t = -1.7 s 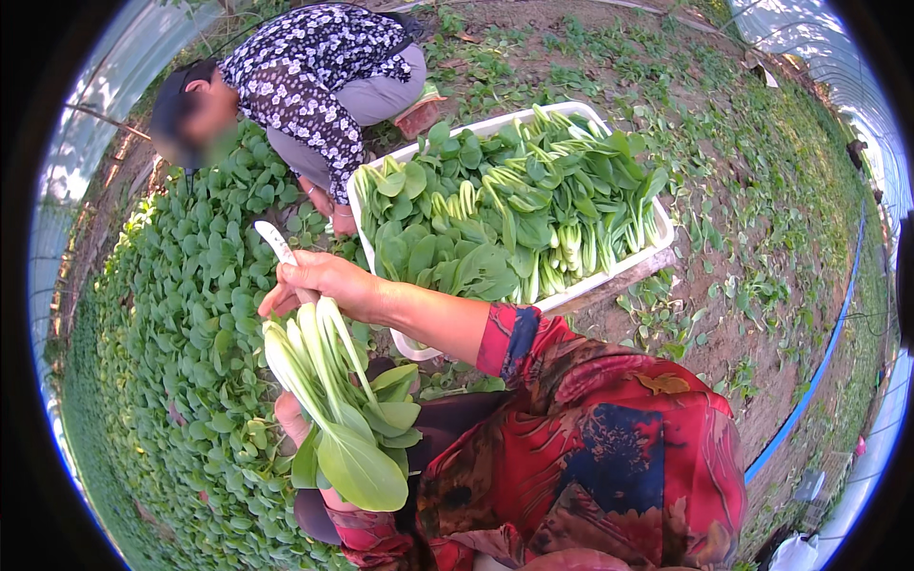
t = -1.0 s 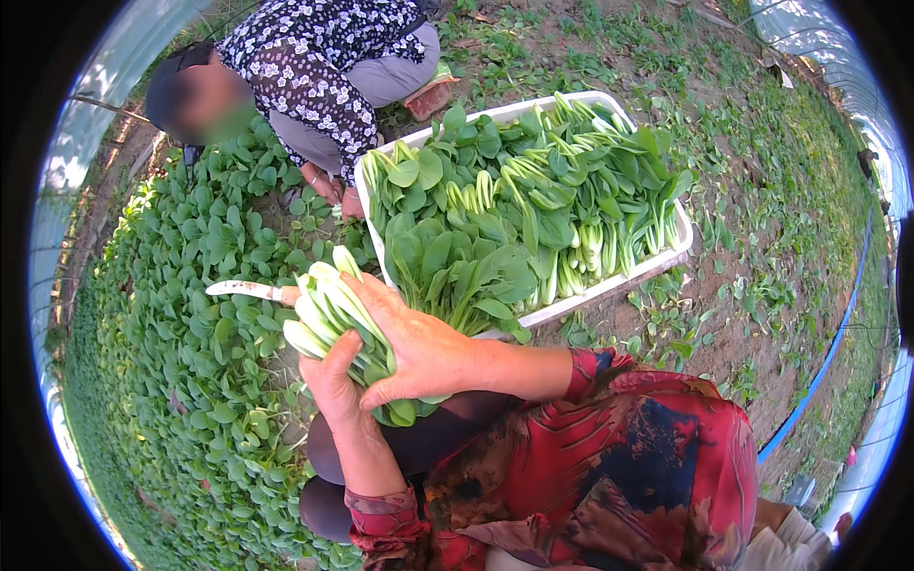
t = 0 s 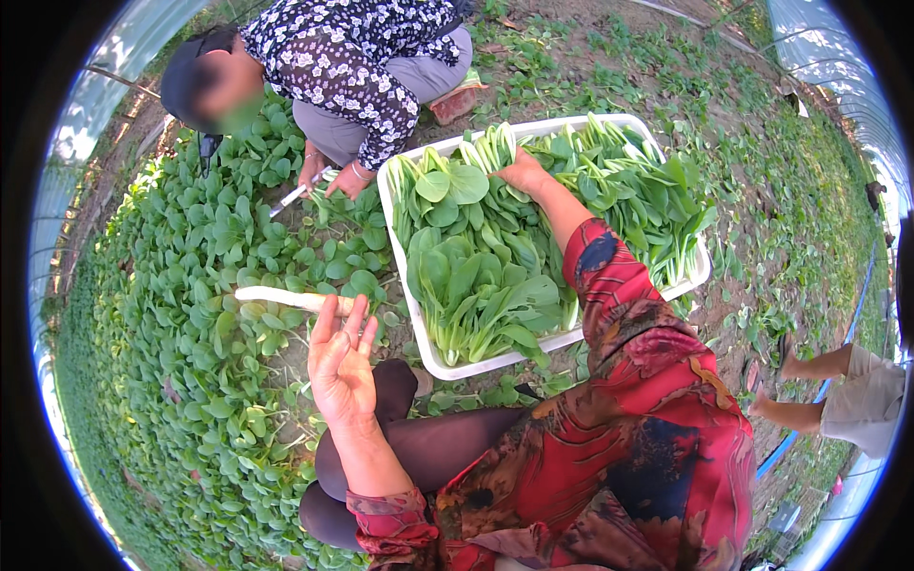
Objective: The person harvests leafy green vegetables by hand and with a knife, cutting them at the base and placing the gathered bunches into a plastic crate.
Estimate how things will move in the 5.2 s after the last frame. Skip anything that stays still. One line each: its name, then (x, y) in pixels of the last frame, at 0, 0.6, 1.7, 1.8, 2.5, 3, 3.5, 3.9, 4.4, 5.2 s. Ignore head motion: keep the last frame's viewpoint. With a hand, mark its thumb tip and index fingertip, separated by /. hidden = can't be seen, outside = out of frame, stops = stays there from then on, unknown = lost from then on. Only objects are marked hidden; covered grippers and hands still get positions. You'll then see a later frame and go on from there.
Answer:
small curved knife with wooden handle: (300, 300) (296, 303) (263, 374) (291, 399) (270, 497) (342, 458) (321, 449) (322, 461) (317, 498) (332, 470)
large bunch of bok choy: (503, 183) (483, 186) (490, 193) (490, 193) hidden hidden hidden hidden hidden hidden
left hand: (340, 338)/(331, 299) (338, 339)/(330, 302) (310, 404)/(302, 371) (341, 437)/(331, 402) outside (349, 523)/(342, 513) (311, 485)/(300, 487) (313, 488)/(307, 487) (314, 515)/(313, 509) (328, 497)/(322, 496)
right hand: (479, 176)/(491, 145) (476, 165)/(477, 130) (501, 153)/(495, 140) (489, 153)/(483, 140) (275, 506)/(264, 492) (346, 466)/(346, 461) (324, 456)/(325, 452) (324, 465)/(327, 459) (321, 501)/(319, 498) (333, 473)/(336, 465)

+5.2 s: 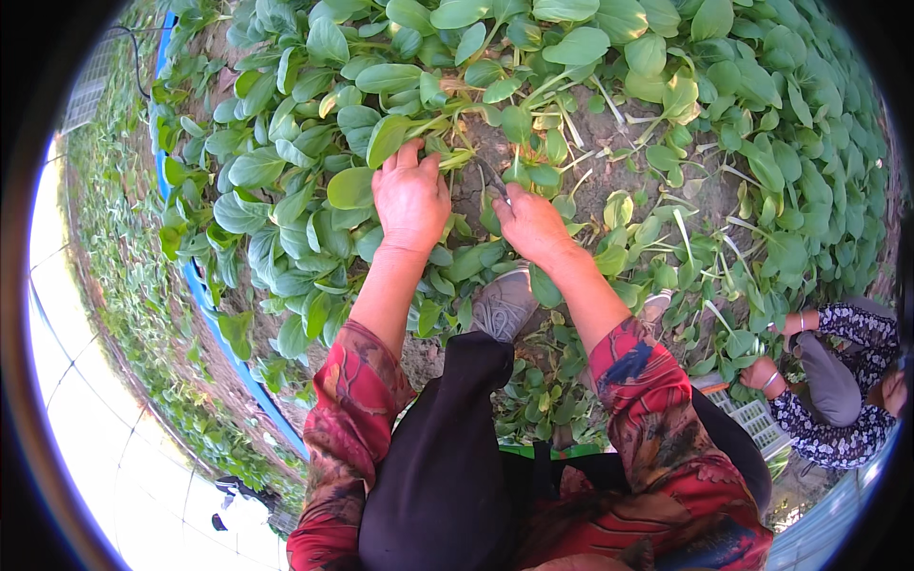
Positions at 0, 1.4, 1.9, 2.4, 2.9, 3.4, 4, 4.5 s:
small curved knife with wooden handle: (501, 193) (643, 211) (553, 187) (476, 149) (468, 141) (474, 157) (458, 141) (557, 185)
small bunch of bok choy: (417, 160) (580, 256) (473, 200) (413, 169) (405, 166) (389, 174) (382, 225) (414, 285)
left hand: (437, 176)/(436, 158) (526, 210)/(532, 175) (486, 180)/(492, 151) (422, 164)/(418, 138) (416, 159)/(400, 135) (403, 166)/(386, 142) (393, 199)/(380, 177) (435, 261)/(424, 199)
right hand: (499, 201)/(510, 200) (627, 208)/(623, 207) (537, 191)/(529, 181) (471, 158)/(481, 152) (463, 159)/(466, 153) (461, 170)/(470, 161) (428, 146)/(438, 138) (529, 184)/(542, 156)

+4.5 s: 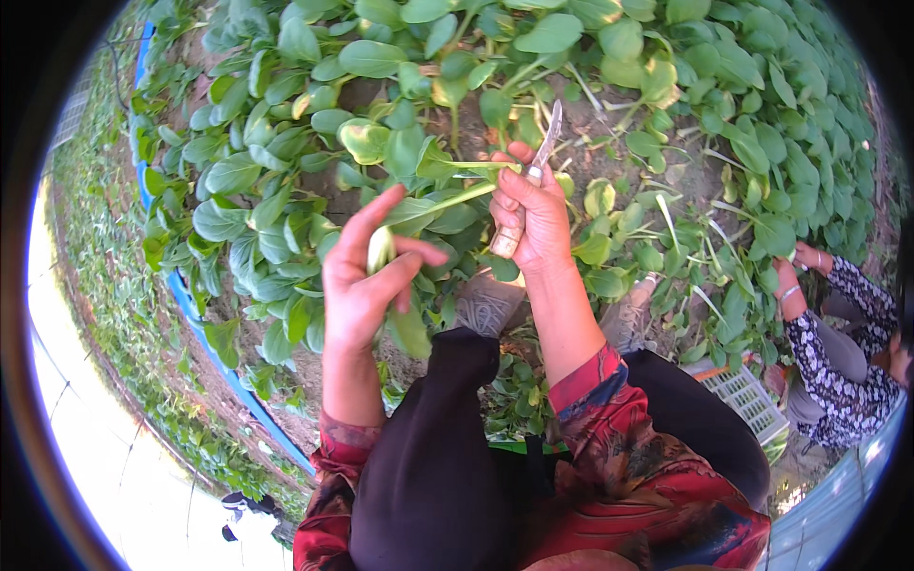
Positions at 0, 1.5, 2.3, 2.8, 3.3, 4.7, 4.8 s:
small curved knife with wooden handle: (534, 174) (453, 175) (455, 215) (584, 210) (629, 276) (627, 231) (597, 225)
small bunch of bok choy: (391, 283) (386, 234) (370, 245) (399, 317) (538, 307) (510, 288) (511, 278)
left hand: (411, 257)/(399, 194) (395, 203)/(381, 156) (373, 214)/(370, 188) (414, 312)/(418, 232) (578, 300)/(581, 254) (522, 239)/(533, 230) (505, 226)/(524, 228)
right hand: (505, 175)/(518, 146) (453, 190)/(464, 183) (449, 219)/(457, 216) (567, 208)/(562, 184) (610, 270)/(606, 251) (597, 237)/(601, 229) (564, 229)/(567, 224)

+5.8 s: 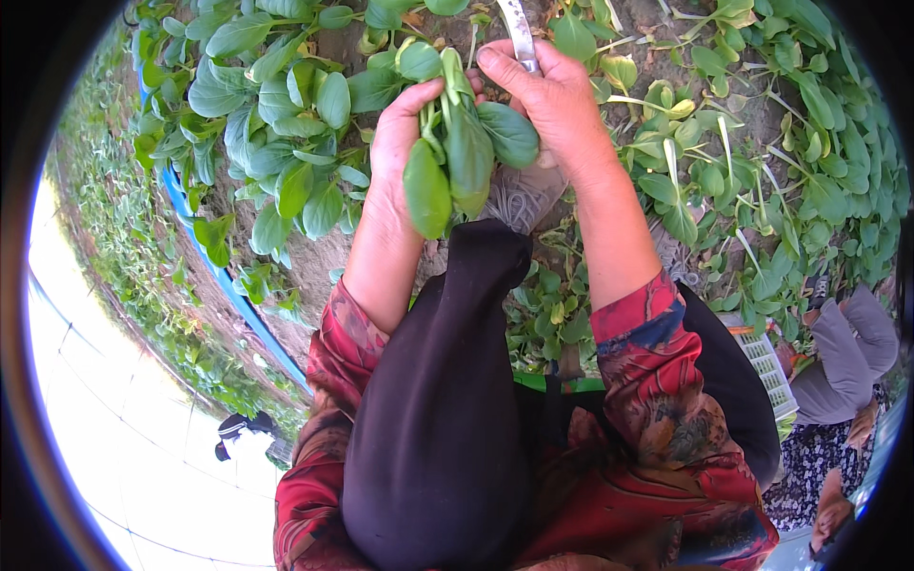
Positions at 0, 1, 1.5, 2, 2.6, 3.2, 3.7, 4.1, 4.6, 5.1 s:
small curved knife with wooden handle: (527, 60) (576, 107) (604, 88) (645, 96) (620, 93) (604, 87) (611, 76) (651, 70) (509, 115) (476, 92)
small bunch of bok choy: (457, 137) (523, 136) (529, 136) (530, 144) (542, 147) (538, 150) (543, 138) (383, 136) (393, 140) (400, 141)
left hand: (434, 79)/(467, 73) (531, 85)/(516, 70) (560, 122)/(532, 63) (561, 116)/(543, 69) (558, 96)/(544, 78) (575, 120)/(559, 99) (582, 102)/(582, 76) (362, 76)/(400, 39) (412, 103)/(394, 85) (410, 118)/(397, 91)
right hand: (482, 59)/(483, 61) (537, 107)/(541, 91) (562, 92)/(568, 87) (610, 91)/(617, 98) (580, 78)/(585, 81) (582, 96)/(578, 103) (593, 83)/(596, 94) (635, 74)/(644, 69) (501, 126)/(511, 117) (475, 110)/(482, 107)

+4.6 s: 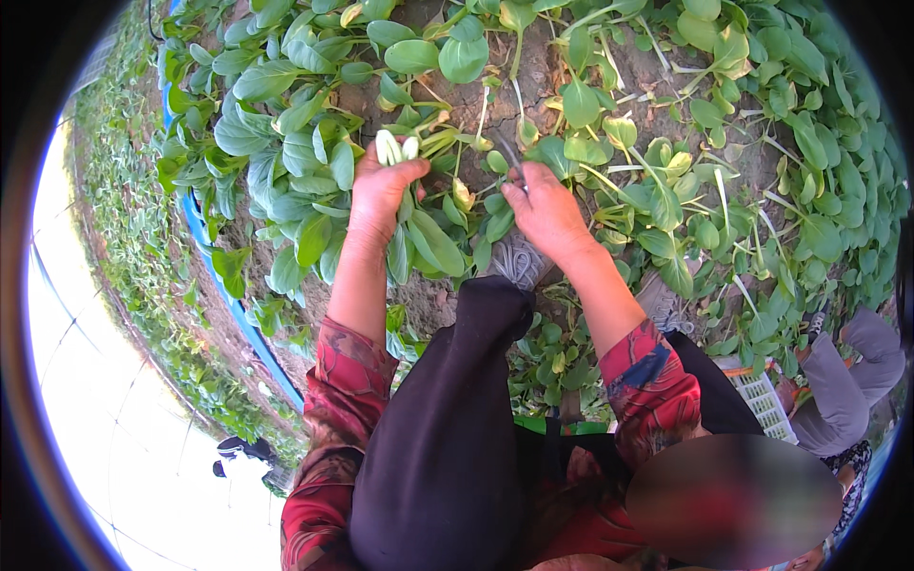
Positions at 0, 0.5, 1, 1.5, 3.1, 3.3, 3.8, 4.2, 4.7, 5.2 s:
small curved knife with wooden handle: (517, 176) (487, 151) (495, 158) (504, 166) (541, 191) (548, 205) (499, 224) (486, 212) (469, 202) (415, 168)
small bunch of bok choy: (408, 197) (415, 197) (419, 203) (404, 228) (340, 252) (436, 274) (427, 284) (336, 190) (351, 200) (351, 214)
left hand: (427, 163)/(410, 143) (425, 176)/(413, 147) (428, 184)/(408, 168) (418, 200)/(415, 168) (339, 221)/(347, 177) (452, 270)/(454, 217) (445, 273)/(452, 221) (330, 156)/(315, 119) (344, 168)/(317, 135) (338, 183)/(325, 154)
right hand: (510, 187)/(519, 178) (486, 169)/(492, 165) (481, 165)/(483, 157) (481, 160)/(477, 148) (529, 208)/(534, 189) (526, 213)/(531, 190) (480, 230)/(486, 210) (465, 225)/(470, 208) (451, 224)/(455, 199) (404, 181)/(415, 167)

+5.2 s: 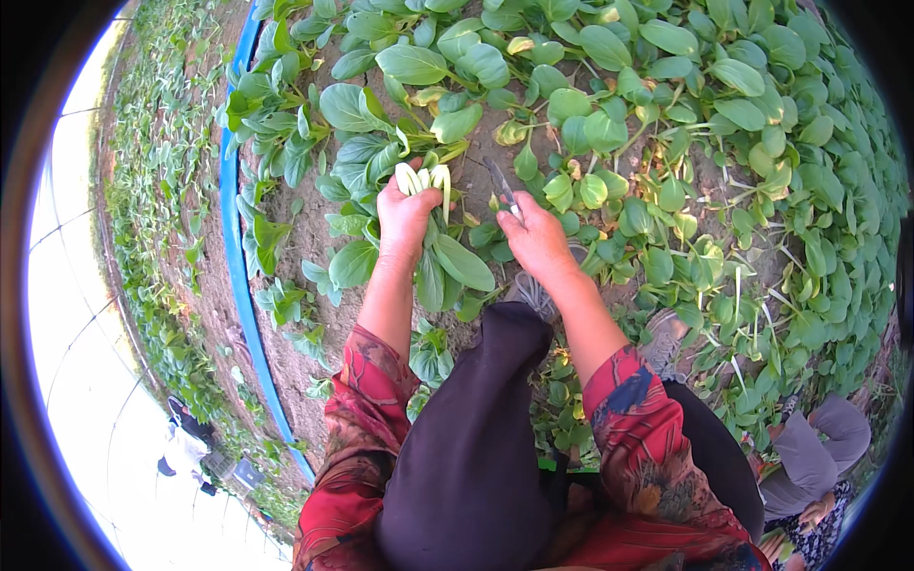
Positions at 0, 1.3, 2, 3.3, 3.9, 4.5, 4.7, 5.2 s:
small curved knife with wooden handle: (513, 206) (511, 173) (628, 243) (607, 208) (588, 204) (490, 226) (488, 226) (475, 215)
small bunch of bok choy: (434, 228) (426, 269) (439, 271) (481, 242) (514, 257) (418, 257) stops
left hand: (437, 194)/(422, 161) (439, 247)/(436, 193) (442, 227)/(446, 176) (504, 218)/(513, 177) (551, 236)/(550, 193) (440, 244)/(427, 201) (439, 245)/(424, 204) (435, 246)/(425, 218)
right hand: (503, 215)/(509, 205) (497, 166)/(497, 173) (630, 232)/(613, 242) (580, 218)/(588, 219) (551, 204)/(554, 204) (485, 234)/(492, 229) (486, 233)/(494, 228) (480, 231)/(486, 225)

